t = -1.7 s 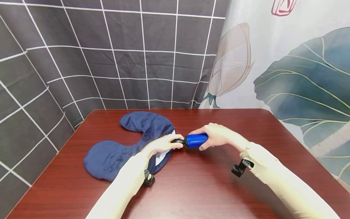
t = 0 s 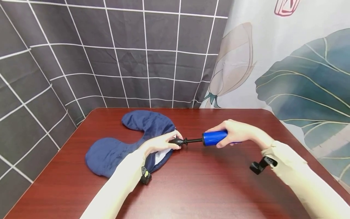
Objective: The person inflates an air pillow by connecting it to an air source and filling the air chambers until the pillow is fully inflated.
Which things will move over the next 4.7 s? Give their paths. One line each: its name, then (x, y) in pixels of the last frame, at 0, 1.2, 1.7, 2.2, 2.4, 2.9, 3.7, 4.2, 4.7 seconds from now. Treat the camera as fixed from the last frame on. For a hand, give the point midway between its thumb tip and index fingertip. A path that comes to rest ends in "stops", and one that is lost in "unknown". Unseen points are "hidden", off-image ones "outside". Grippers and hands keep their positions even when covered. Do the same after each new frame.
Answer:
blue hand air pump: (212, 139) (222, 138) (198, 142) (209, 140) (218, 139) (216, 141) (213, 142) (215, 143) (199, 144)
right hand: (213, 140) (226, 140) (199, 142) (210, 141) (222, 140) (219, 142) (216, 143) (218, 143) (199, 145)

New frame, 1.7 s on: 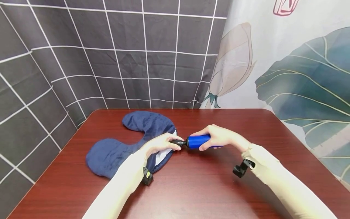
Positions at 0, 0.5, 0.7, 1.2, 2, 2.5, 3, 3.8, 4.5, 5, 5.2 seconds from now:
blue hand air pump: (198, 142) (208, 140) (218, 139) (216, 141) (213, 142) (215, 143) (199, 144) (221, 144) (200, 146) (220, 145) (218, 145)
right hand: (199, 143) (210, 141) (222, 140) (219, 142) (216, 143) (218, 143) (199, 145) (225, 145) (201, 146) (224, 146) (223, 145)

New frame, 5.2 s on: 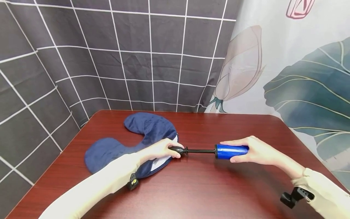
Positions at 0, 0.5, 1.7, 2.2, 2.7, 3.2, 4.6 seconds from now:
blue hand air pump: (224, 152) (203, 152) (224, 151) (200, 151) (212, 152) (223, 150) (225, 152)
right hand: (228, 153) (203, 153) (228, 152) (200, 152) (215, 153) (228, 152) (232, 154)

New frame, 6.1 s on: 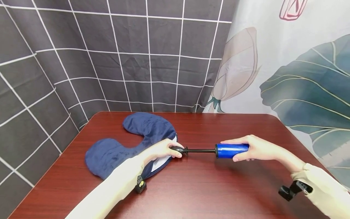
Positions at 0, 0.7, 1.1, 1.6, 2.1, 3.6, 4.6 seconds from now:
blue hand air pump: (224, 151) (199, 151) (206, 151) (223, 151) (206, 150) (205, 151) (223, 152)
right hand: (230, 152) (199, 152) (207, 153) (229, 152) (206, 150) (205, 151) (229, 154)

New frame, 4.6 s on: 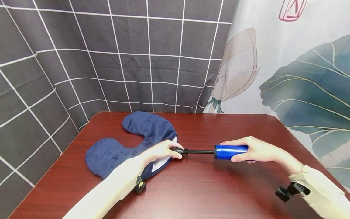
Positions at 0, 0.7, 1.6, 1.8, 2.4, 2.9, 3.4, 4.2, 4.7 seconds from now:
blue hand air pump: (223, 152) (206, 151) (218, 151) (224, 151) (206, 148) (201, 150) (221, 149) (199, 150) (213, 150)
right hand: (229, 154) (206, 152) (223, 152) (230, 152) (207, 149) (202, 151) (227, 150) (199, 150) (216, 151)

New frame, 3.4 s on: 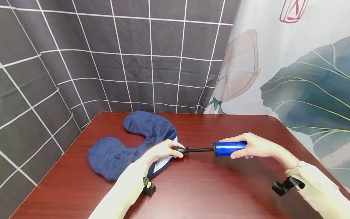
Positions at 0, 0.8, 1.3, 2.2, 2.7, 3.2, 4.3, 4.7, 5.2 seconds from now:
blue hand air pump: (223, 149) (200, 150) (214, 150) (206, 148) (204, 149) (225, 148) (204, 149) (224, 148) (216, 148)
right hand: (228, 151) (200, 151) (217, 152) (205, 149) (204, 151) (231, 149) (205, 150) (229, 149) (218, 148)

